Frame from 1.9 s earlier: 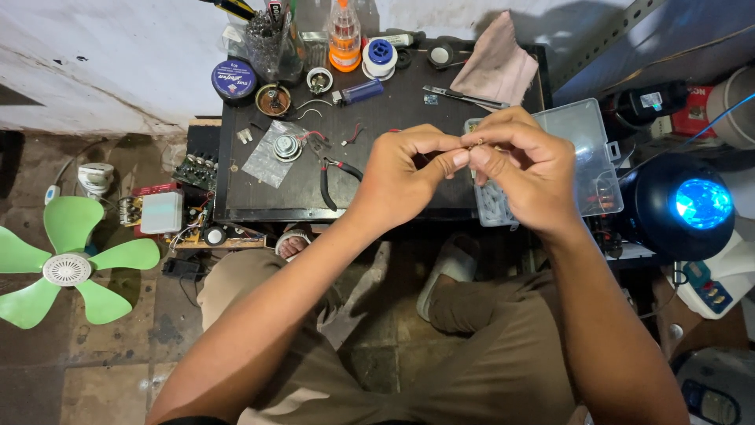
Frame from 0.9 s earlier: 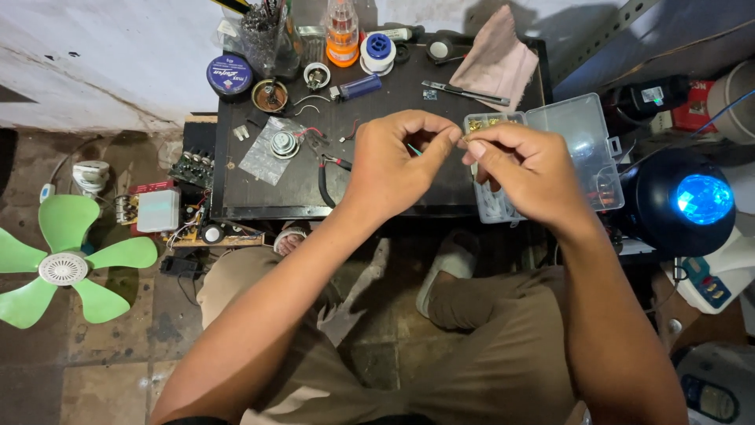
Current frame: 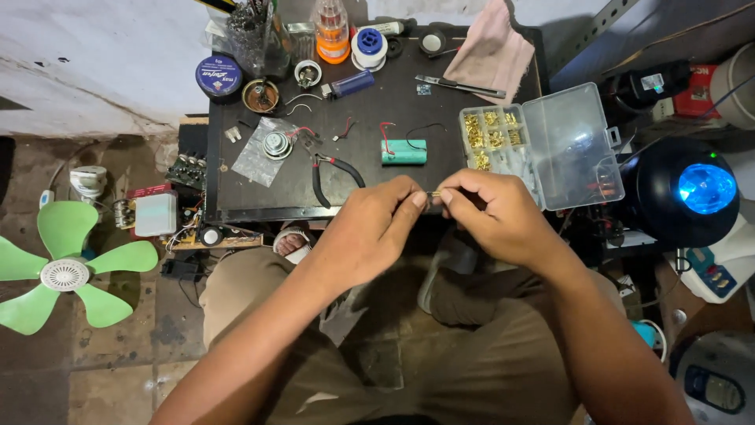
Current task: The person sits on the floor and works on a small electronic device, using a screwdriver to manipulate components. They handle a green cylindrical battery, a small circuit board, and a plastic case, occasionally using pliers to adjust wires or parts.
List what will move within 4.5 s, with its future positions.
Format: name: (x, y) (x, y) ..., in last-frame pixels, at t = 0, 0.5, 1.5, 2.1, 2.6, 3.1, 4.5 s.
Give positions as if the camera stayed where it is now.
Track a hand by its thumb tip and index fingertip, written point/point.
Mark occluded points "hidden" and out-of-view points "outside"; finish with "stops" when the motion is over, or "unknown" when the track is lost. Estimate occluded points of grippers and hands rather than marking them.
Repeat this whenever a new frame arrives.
small brass crimp terminal: (428, 195) (411, 197) (417, 179) (425, 186) (424, 184) (419, 180) hidden
small brass crimp terminal: (435, 194) (418, 198) (423, 176) (430, 184) (428, 184) (426, 178) hidden
left hand: (415, 191)/(420, 214) (403, 195)/(400, 217) (409, 177)/(409, 198) (417, 183)/(413, 205) (418, 181)/(414, 200) (411, 177)/(411, 199) (430, 174)/(442, 168)
right hand: (444, 190)/(435, 203) (426, 197)/(416, 209) (433, 170)/(420, 181) (436, 176)/(423, 186) (437, 179)/(425, 193) (434, 171)/(427, 189) (442, 157)/(439, 158)

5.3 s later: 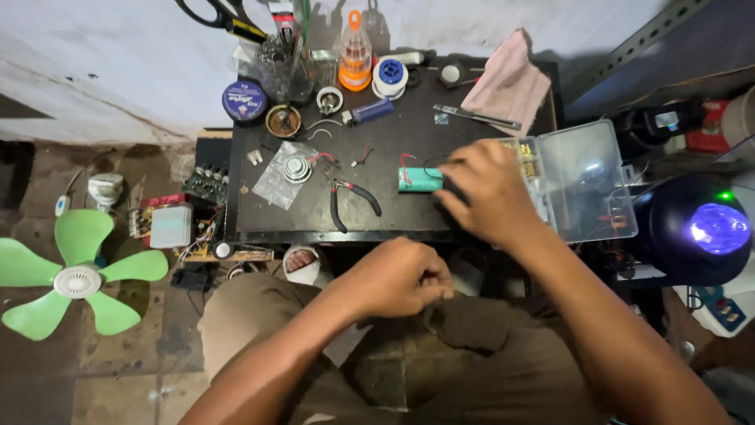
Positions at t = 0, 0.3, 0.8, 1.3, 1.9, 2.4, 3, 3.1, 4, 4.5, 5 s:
green battery pack with wires: (420, 179) (415, 175) (486, 94) (508, 103) stops
black-handled needle-nose pliers: (340, 188) (340, 188) (340, 188) (340, 188) (345, 196) (458, 164) (447, 172) (446, 169) (441, 159) (444, 159) (439, 168)
left hand: (443, 293)/(443, 290) (447, 295)/(447, 295) (412, 223)/(418, 215) (347, 142)/(349, 140) (349, 143)/(345, 132) (403, 158)/(405, 148) (422, 163)/(424, 159) (425, 162)/(425, 159) (424, 162)/(422, 159) (424, 162)/(422, 159) (415, 147)/(414, 139)
right hand: (440, 189)/(441, 171) (421, 191)/(423, 164) (484, 114)/(489, 85) (500, 84)/(514, 66) (334, 220)/(358, 194) (463, 168)/(451, 161) (442, 198)/(450, 163) (442, 194)/(450, 158) (434, 186)/(445, 149) (439, 185)/(451, 151) (435, 190)/(450, 159)

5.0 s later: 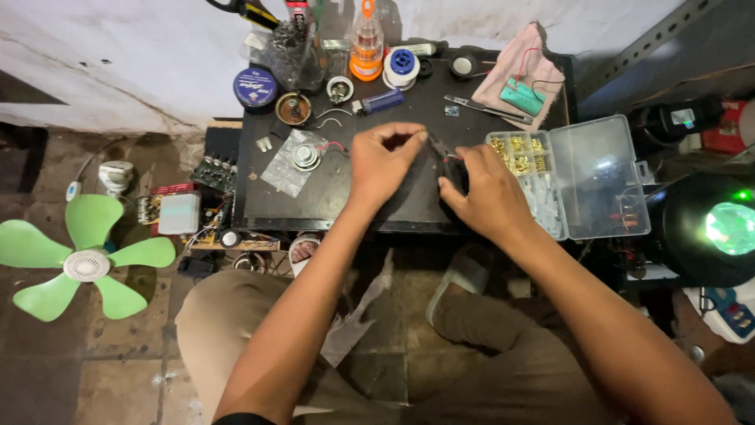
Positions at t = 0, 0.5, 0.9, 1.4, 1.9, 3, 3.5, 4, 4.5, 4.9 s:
small brass crimp terminal: hidden (406, 125) (408, 135) (416, 133) (404, 130) (410, 136) (411, 117) (427, 118) (431, 125) (432, 127)
small brass crimp terminal: hidden (411, 116) (414, 127) (419, 126) (410, 131) (416, 139) (420, 118) (438, 117) stops
left hand: (423, 136)/(423, 129) (399, 131)/(395, 103) (405, 142)/(399, 111) (410, 144)/(411, 113) (396, 133)/(405, 118) (399, 137)/(410, 124) (400, 118)/(405, 109) (418, 122)/(421, 113) (419, 125)/(435, 130) (418, 127)/(432, 161)
right hand: (442, 181)/(459, 150) (472, 152)/(444, 153) (463, 172)/(457, 150) (466, 164)/(458, 149) (464, 167)/(454, 156) (462, 167)/(460, 155) (459, 163)/(451, 156) (463, 155)/(452, 150) (471, 154)/(465, 149) (466, 161)/(459, 160)

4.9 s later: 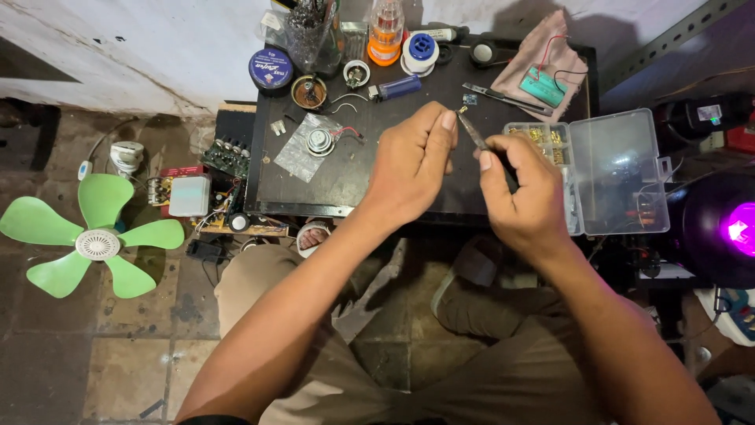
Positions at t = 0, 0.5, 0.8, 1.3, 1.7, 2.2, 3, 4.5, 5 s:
black-handled needle-nose pliers: (484, 146) (488, 140) (495, 141) (498, 143) (501, 142) (491, 149) (486, 139) (487, 147) (540, 112)
small brass crimp terminal: (464, 109) (465, 104) (473, 107) (476, 106) (482, 106) (473, 115) (473, 116) (476, 120) (482, 114)
left hand: (444, 113)/(455, 149) (444, 107)/(451, 149) (455, 110)/(462, 151) (454, 114)/(463, 154) (454, 118)/(480, 134) (456, 121)/(465, 147) (455, 129)/(469, 149) (462, 121)/(465, 149) (451, 104)/(468, 115)
right hand: (489, 149)/(481, 149) (494, 148)/(481, 152) (499, 149)/(488, 152) (503, 150)/(488, 153) (507, 150)/(486, 150) (497, 153)/(479, 154) (484, 146)/(491, 161) (480, 150)/(494, 177) (531, 120)/(533, 148)

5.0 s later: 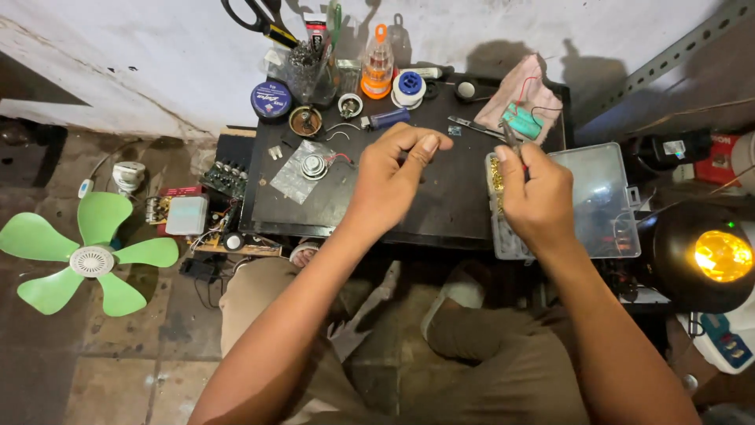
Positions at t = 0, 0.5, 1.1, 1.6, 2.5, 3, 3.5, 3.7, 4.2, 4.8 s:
black-handled needle-nose pliers: (514, 144) (478, 168) (478, 167) (476, 167) (482, 165) (479, 170) (476, 174) (481, 165) (473, 167) (482, 161)
small brass crimp terminal: (461, 145) (466, 140) (466, 140) (465, 139) (472, 138) (469, 147) (465, 150) (471, 142) (463, 144) (474, 136)
left hand: (430, 136)/(446, 146) (446, 151)/(452, 147) (446, 149)/(451, 144) (449, 150)/(451, 147) (452, 153)/(461, 150) (452, 159)/(455, 152) (452, 158)/(453, 151) (459, 154)/(463, 151) (447, 151)/(448, 175) (450, 149)/(454, 167)
right hand: (506, 151)/(509, 177) (469, 167)/(480, 182) (467, 167)/(479, 180) (467, 168)/(481, 179) (476, 167)/(488, 190) (476, 175)/(484, 198) (473, 178)/(483, 200) (477, 170)/(488, 191) (469, 174)/(480, 197) (473, 165)/(481, 191)

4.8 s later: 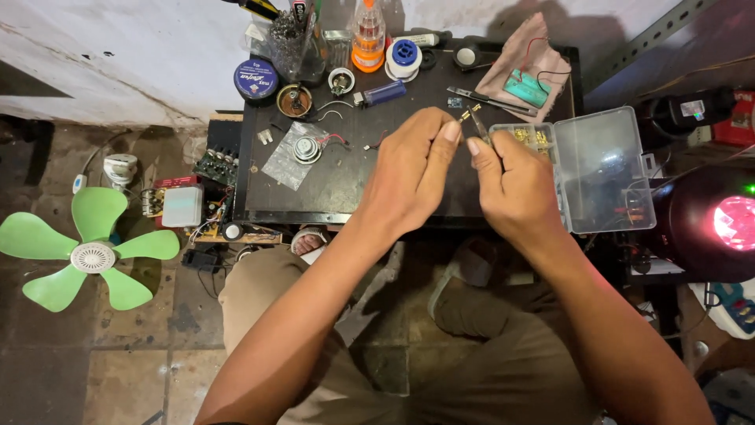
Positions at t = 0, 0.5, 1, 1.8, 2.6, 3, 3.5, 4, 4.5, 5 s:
black-handled needle-nose pliers: (485, 135) (475, 140) (558, 103) (596, 108) (622, 103) (612, 99) (621, 98) (616, 98) (615, 97) (605, 95)
small brass crimp terminal: (465, 116) hidden hidden hidden (415, 137) stops
small brass crimp terminal: (475, 107) (466, 116) (519, 103) (599, 85) (625, 81) (616, 79) (625, 76) (619, 76) (618, 75) (608, 73)
left hand: (449, 124)/(454, 144) (447, 118)/(452, 143) (370, 89)/(385, 117) (409, 139)/(409, 137) (522, 153)/(523, 148) (525, 149)/(524, 148) (521, 152)/(523, 152) (539, 142)/(528, 146) (544, 127)/(547, 127) (529, 130)/(541, 113)
right hand: (475, 140)/(484, 167) (471, 146)/(481, 170) (552, 114)/(562, 149) (587, 115)/(572, 149) (613, 110)/(594, 147) (606, 108)/(588, 146) (611, 104)/(592, 144) (608, 104)/(588, 144) (606, 103)/(587, 142) (593, 107)/(582, 141)

